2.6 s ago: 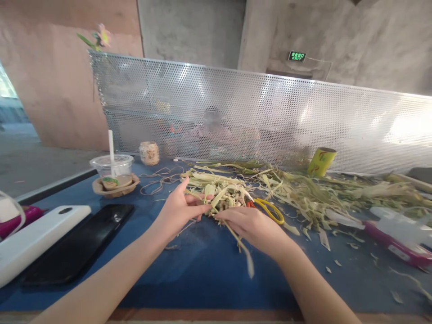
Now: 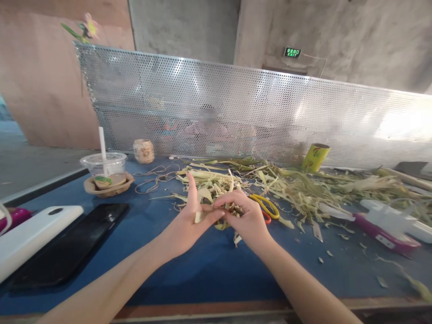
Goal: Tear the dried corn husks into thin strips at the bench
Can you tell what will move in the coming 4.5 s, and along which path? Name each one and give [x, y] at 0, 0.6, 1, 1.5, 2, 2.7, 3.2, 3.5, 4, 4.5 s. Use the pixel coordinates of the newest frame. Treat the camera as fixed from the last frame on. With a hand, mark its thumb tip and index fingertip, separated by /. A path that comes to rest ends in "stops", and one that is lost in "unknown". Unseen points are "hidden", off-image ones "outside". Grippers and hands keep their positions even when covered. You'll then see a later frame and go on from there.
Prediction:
knotted bunch of pale corn husk strips: [215, 210] [217, 202] [215, 206] [215, 205] [212, 205] [213, 207] [210, 208] [209, 205] [209, 204] [197, 189]
left hand: [221, 210]/[186, 177] [222, 206]/[208, 187] [219, 203]/[218, 196] [217, 205]/[205, 185] [213, 204]/[204, 188] [216, 209]/[216, 195] [217, 208]/[213, 192] [219, 207]/[217, 203] [215, 204]/[216, 199] [192, 183]/[193, 178]
right hand: [219, 209]/[214, 209] [222, 208]/[220, 198] [219, 211]/[217, 213] [231, 197]/[228, 195] [231, 204]/[213, 197] [221, 214]/[219, 217] [221, 214]/[208, 208] [217, 215]/[209, 201] [214, 216]/[222, 226] [232, 231]/[238, 240]

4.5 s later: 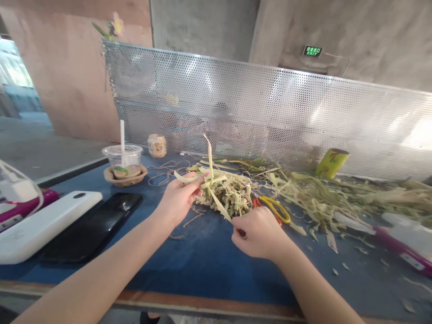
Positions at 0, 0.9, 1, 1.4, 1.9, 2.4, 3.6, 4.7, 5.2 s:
knotted bunch of pale corn husk strips: [209, 185] [232, 202] [233, 203] [229, 205] [229, 203] [231, 204] [239, 207] [233, 207] [229, 207]
left hand: [205, 179]/[206, 174] [238, 209]/[229, 186] [236, 206]/[227, 184] [224, 196]/[198, 165] [223, 196]/[199, 157] [222, 194]/[198, 160] [231, 213]/[201, 172] [236, 206]/[211, 171] [235, 208]/[207, 170]
right hand: [242, 230]/[247, 240] [239, 191]/[247, 203] [241, 189]/[244, 199] [227, 208]/[224, 193] [226, 207]/[227, 204] [229, 203]/[231, 207] [242, 192]/[245, 191] [234, 201]/[232, 207] [235, 199]/[230, 193]

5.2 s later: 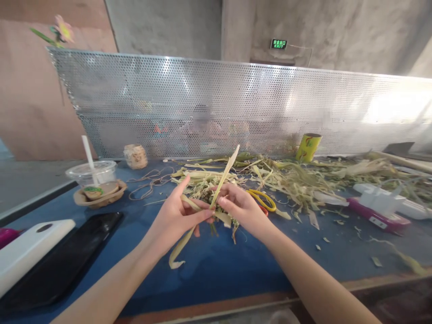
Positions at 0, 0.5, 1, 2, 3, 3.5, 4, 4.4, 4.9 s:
left hand: [216, 210]/[186, 175] [209, 205]/[181, 174] [209, 213]/[173, 170] [212, 215]/[181, 169] [220, 213]/[188, 176] [212, 215]/[185, 179] [208, 208]/[176, 176] [206, 204]/[172, 169] [205, 200]/[168, 171]
right hand: [216, 200]/[212, 195] [223, 207]/[223, 212] [216, 216]/[212, 204] [216, 200]/[217, 205] [214, 209]/[219, 204] [219, 223]/[228, 227] [212, 216]/[211, 210] [208, 216]/[207, 219] [211, 207]/[215, 208]

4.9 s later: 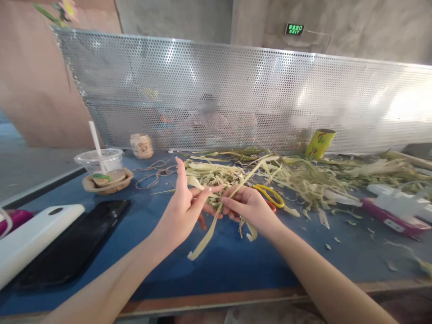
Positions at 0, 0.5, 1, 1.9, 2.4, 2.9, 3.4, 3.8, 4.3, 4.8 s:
knotted bunch of pale corn husk strips: [221, 201] [221, 203] [220, 203] [215, 201] [215, 202] [221, 193] [208, 192] [219, 205] stops
left hand: [214, 192]/[176, 160] [212, 188]/[176, 159] [225, 211]/[191, 165] [217, 197]/[198, 173] [218, 198]/[204, 176] [222, 196]/[196, 162] [213, 192]/[192, 170] [219, 205]/[195, 166] [225, 208]/[191, 168] [223, 203]/[213, 179]
right hand: [220, 199]/[223, 201] [219, 199]/[225, 204] [220, 202]/[228, 201] [231, 199]/[224, 185] [219, 212]/[217, 205] [224, 191]/[232, 197] [229, 198]/[225, 191] [223, 208]/[218, 208] [224, 200]/[224, 180] [235, 202]/[230, 180]

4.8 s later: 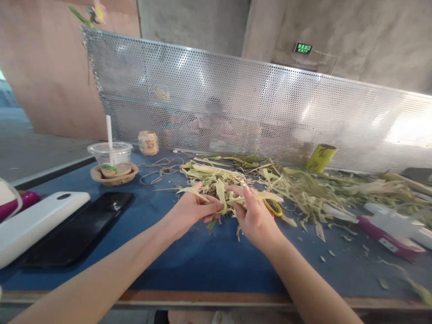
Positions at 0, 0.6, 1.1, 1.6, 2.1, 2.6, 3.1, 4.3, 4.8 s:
knotted bunch of pale corn husk strips: [222, 204] [223, 212] [216, 210] [220, 214] [227, 210] [228, 212] [230, 206] [223, 206] [221, 210]
left hand: [226, 204]/[216, 181] [232, 219]/[209, 181] [230, 221]/[204, 168] [232, 220]/[200, 171] [235, 215]/[211, 178] [234, 218]/[212, 178] [232, 204]/[213, 174] [224, 204]/[213, 185] [226, 205]/[214, 185]
right hand: [237, 204]/[236, 183] [234, 223]/[212, 206] [224, 212]/[217, 208] [227, 207]/[219, 198] [234, 203]/[219, 200] [227, 212]/[219, 205] [234, 204]/[237, 190] [234, 211]/[219, 192] [231, 211]/[226, 211]

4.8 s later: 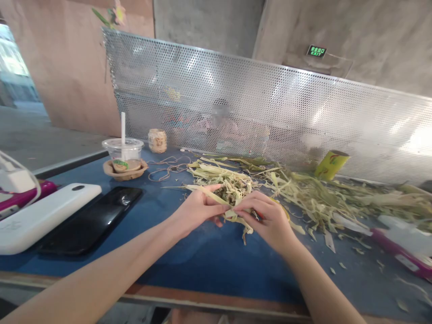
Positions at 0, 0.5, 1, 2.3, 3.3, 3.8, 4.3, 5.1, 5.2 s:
knotted bunch of pale corn husk strips: [229, 211] [228, 213] [230, 215] [230, 213] [238, 202] [233, 201] [234, 209] [230, 200] [230, 199]
left hand: [234, 207]/[221, 185] [228, 219]/[224, 186] [232, 223]/[224, 182] [230, 213]/[202, 168] [238, 202]/[204, 161] [237, 197]/[209, 164] [242, 211]/[224, 173] [239, 204]/[212, 169] [237, 200]/[209, 167]
right hand: [239, 212]/[234, 213] [237, 216]/[234, 219] [235, 219]/[233, 221] [226, 219]/[225, 212] [242, 196]/[237, 196] [231, 211]/[233, 194] [238, 199]/[244, 177] [236, 204]/[236, 189] [239, 202]/[239, 188]

